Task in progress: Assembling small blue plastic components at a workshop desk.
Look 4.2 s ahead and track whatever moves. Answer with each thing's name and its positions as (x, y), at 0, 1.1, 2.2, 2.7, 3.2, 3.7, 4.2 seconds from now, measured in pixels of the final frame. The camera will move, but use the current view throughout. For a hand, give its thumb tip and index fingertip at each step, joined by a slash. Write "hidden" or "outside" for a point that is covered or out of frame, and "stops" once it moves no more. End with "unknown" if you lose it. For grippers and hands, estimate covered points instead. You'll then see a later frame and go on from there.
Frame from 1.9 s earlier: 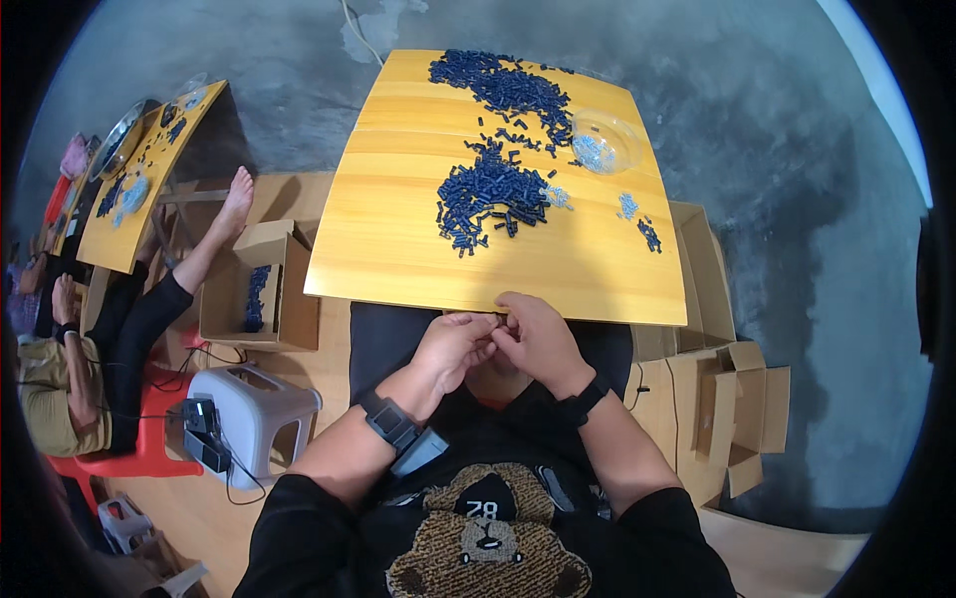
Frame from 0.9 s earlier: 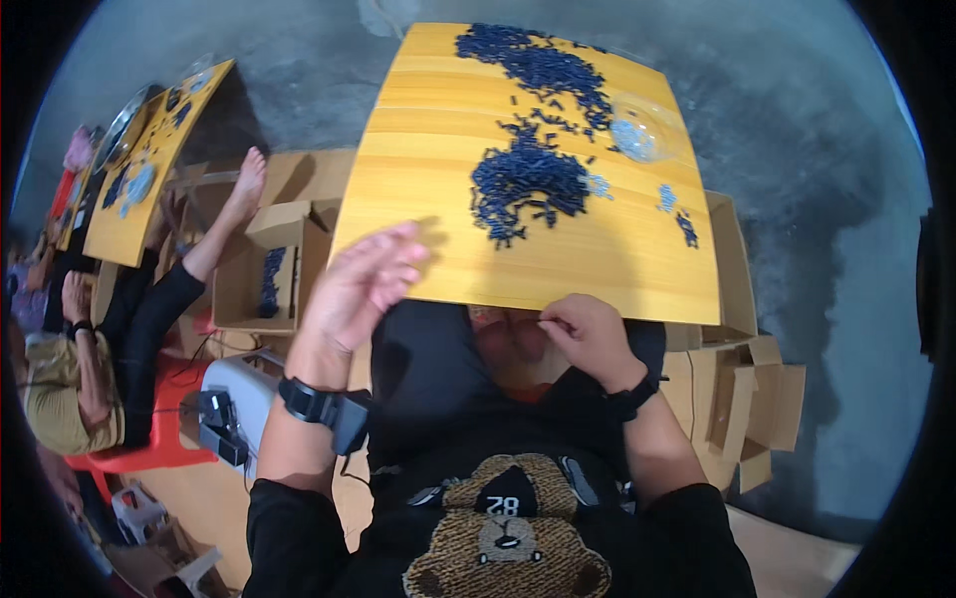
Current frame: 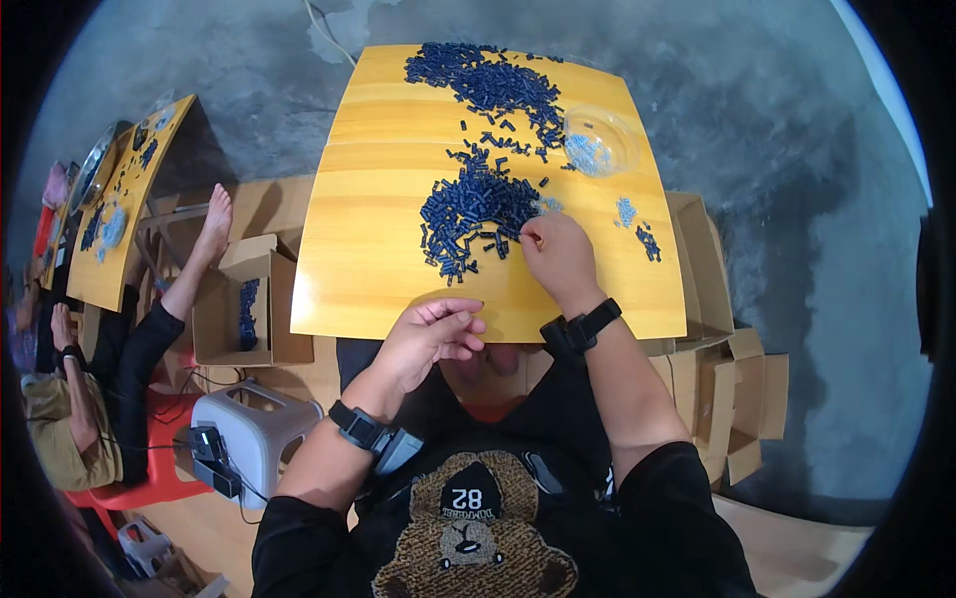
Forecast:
small dark blue plastic tube: hidden (525, 261) (490, 313) (493, 320) (498, 312) (500, 308) (484, 299)
left hand: (463, 314)/(476, 307) (463, 317)/(480, 310) (480, 308)/(486, 305) (482, 310)/(487, 311) (476, 296)/(491, 309) (490, 308)/(493, 303) (480, 303)/(483, 301)
right hand: (529, 238)/(531, 235) (535, 273)/(535, 264) (493, 319)/(496, 309) (497, 328)/(497, 312) (504, 324)/(507, 306) (507, 318)/(507, 301) (566, 240)/(567, 238)

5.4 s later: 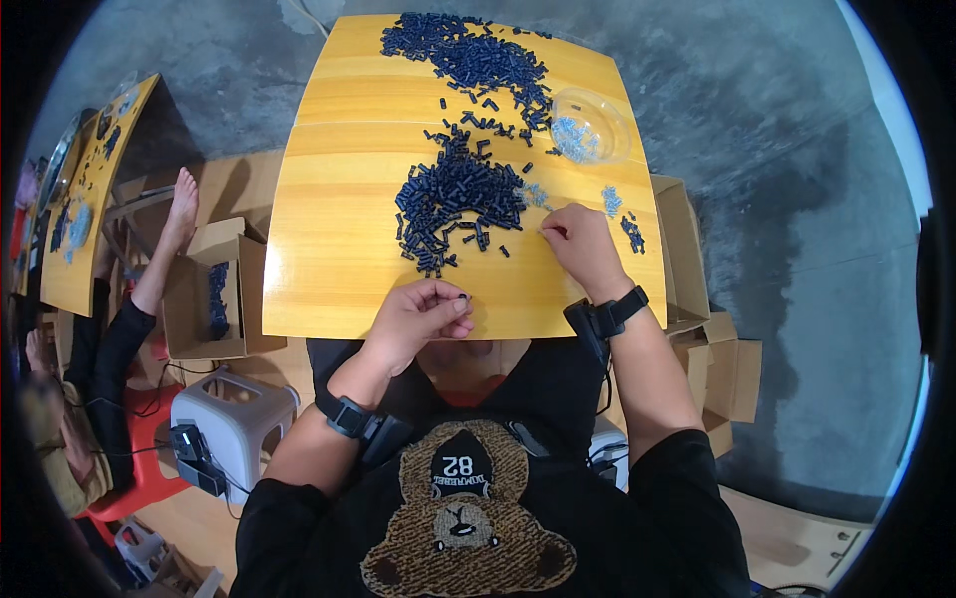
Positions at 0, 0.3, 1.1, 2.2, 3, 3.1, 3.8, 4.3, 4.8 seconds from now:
small dark blue plastic tube: (462, 297) (462, 298) (459, 296) (458, 293) (483, 355) (485, 360) (481, 370) (468, 358) (477, 344)
right hand: (552, 229)/(550, 228) (547, 234)/(550, 235) (551, 267)/(552, 259) (551, 284)/(553, 283) (505, 364)/(502, 358) (507, 371)/(503, 366) (497, 378)/(493, 373) (483, 359)/(480, 349) (481, 363)/(485, 342)

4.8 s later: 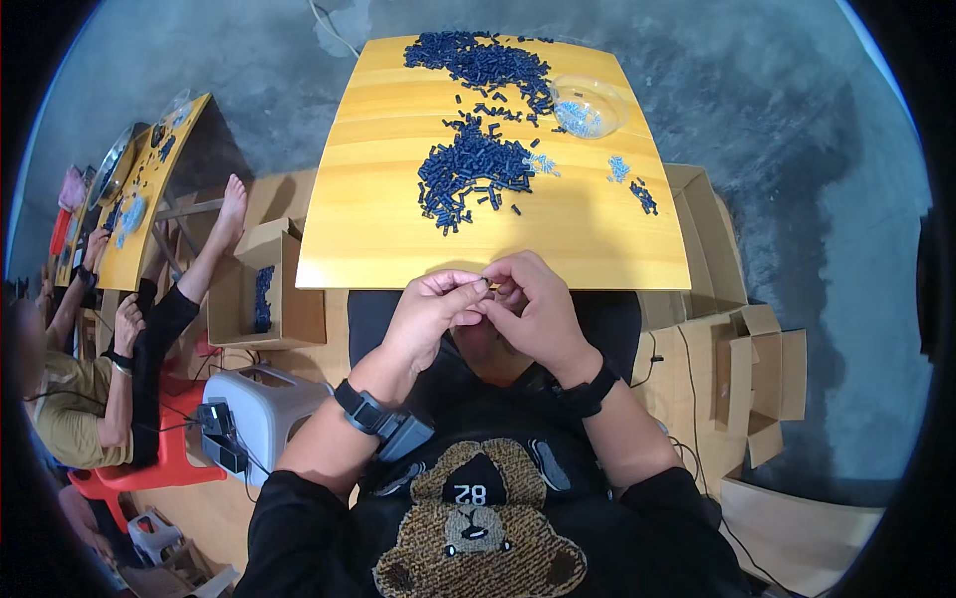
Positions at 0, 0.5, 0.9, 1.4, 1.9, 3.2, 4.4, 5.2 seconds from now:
small dark blue plastic tube: (488, 283) (487, 286) (493, 289) (490, 295) (469, 275) (487, 284) (490, 285) (495, 292)
left hand: (480, 283)/(485, 282) (479, 288)/(487, 285) (483, 291)/(492, 287) (483, 293)/(489, 291) (457, 277)/(468, 276) (478, 288)/(485, 286) (485, 293)/(491, 287) (485, 294)/(492, 292)
right hand: (491, 298)/(494, 277) (493, 301)/(499, 281) (499, 304)/(503, 284) (497, 306)/(498, 290) (526, 238)/(525, 225) (521, 253)/(515, 241) (512, 266)/(513, 260) (510, 283)/(504, 271)

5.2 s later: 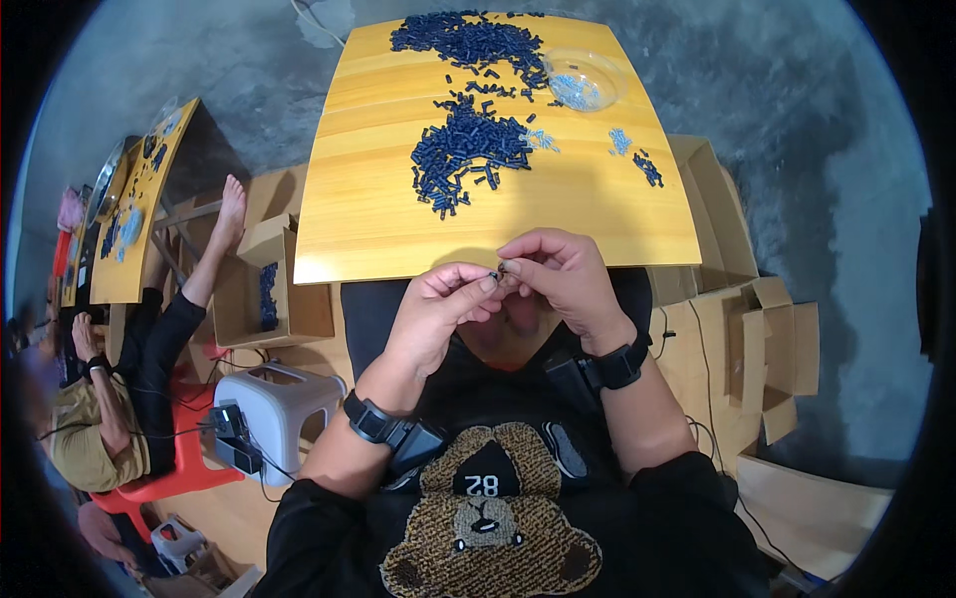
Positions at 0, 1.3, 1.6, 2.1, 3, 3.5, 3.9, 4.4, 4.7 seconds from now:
small dark blue plastic tube: (496, 277) (493, 287) (487, 284) (487, 279) (477, 274) (478, 271) (470, 273) (468, 265) (468, 261)
left hand: (485, 279)/(493, 276) (487, 289)/(491, 285) (482, 288)/(488, 281) (486, 287)/(491, 278) (479, 282)/(486, 275) (476, 282)/(483, 272) (469, 280)/(474, 269) (469, 273)/(476, 264) (463, 271)/(471, 267)
right hand: (511, 266)/(504, 255) (500, 283)/(493, 277) (492, 276)/(487, 270) (494, 268)/(489, 258) (484, 268)/(479, 262) (487, 260)/(480, 252) (477, 266)/(472, 258) (477, 260)/(471, 251) (479, 263)/(468, 247)

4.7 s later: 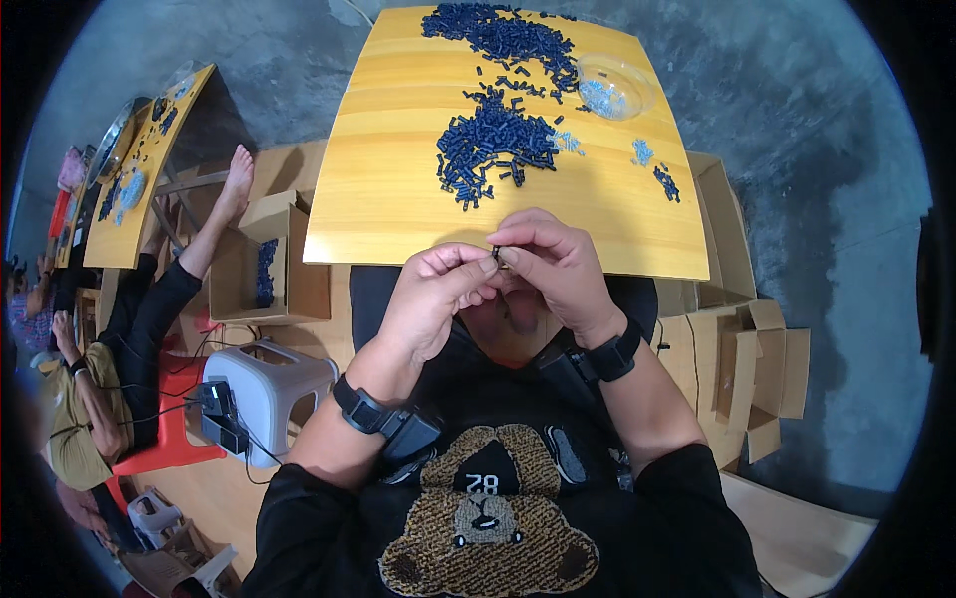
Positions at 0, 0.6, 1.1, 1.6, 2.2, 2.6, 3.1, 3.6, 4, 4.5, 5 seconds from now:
small dark blue plastic tube: (494, 254) (501, 273) (504, 275) (504, 268) (498, 275) hidden hidden hidden (507, 281) (510, 277) hidden
left hand: (488, 264)/(495, 260) (489, 270)/(498, 269) (495, 275)/(508, 275) (499, 274)/(511, 276) (497, 275)/(510, 276) (496, 285)/(506, 287) (497, 274)/(509, 276) (499, 278)/(508, 277) (497, 273)/(503, 272) (495, 266)/(509, 271) (488, 277)/(498, 279)
right hand: (505, 257)/(496, 241) (505, 290)/(508, 252) (505, 299)/(508, 265) (512, 295)/(510, 255) (507, 298)/(511, 278) (505, 308)/(513, 297) (513, 289)/(527, 282) (510, 291)/(520, 287) (508, 287)/(513, 280) (510, 287)/(514, 267) (496, 299)/(498, 275)

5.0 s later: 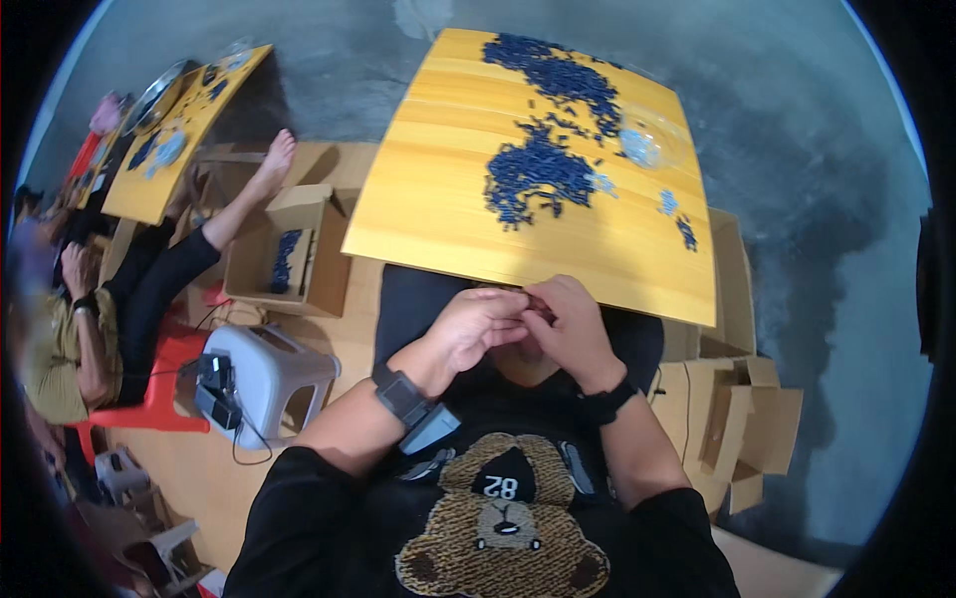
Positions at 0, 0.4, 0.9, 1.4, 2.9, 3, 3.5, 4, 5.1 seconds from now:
small dark blue plastic tube: hidden hidden hidden hidden (547, 198) (547, 200) (555, 196) (532, 252) (535, 273)
left hand: (520, 295)/(528, 299) (378, 288)/(391, 293) (345, 198)/(363, 193) (463, 210)/(472, 205) (476, 221)/(487, 215) (477, 222)/(488, 215) (479, 225)/(490, 216) (520, 254)/(526, 247) (520, 266)/(522, 261)
right hand: (526, 316)/(531, 294) (521, 314)/(524, 302) (538, 333)/(538, 326) (551, 287)/(555, 280) (553, 201)/(554, 199) (551, 202)/(552, 201) (556, 202)/(559, 201) (532, 256)/(538, 246) (543, 285)/(543, 271)

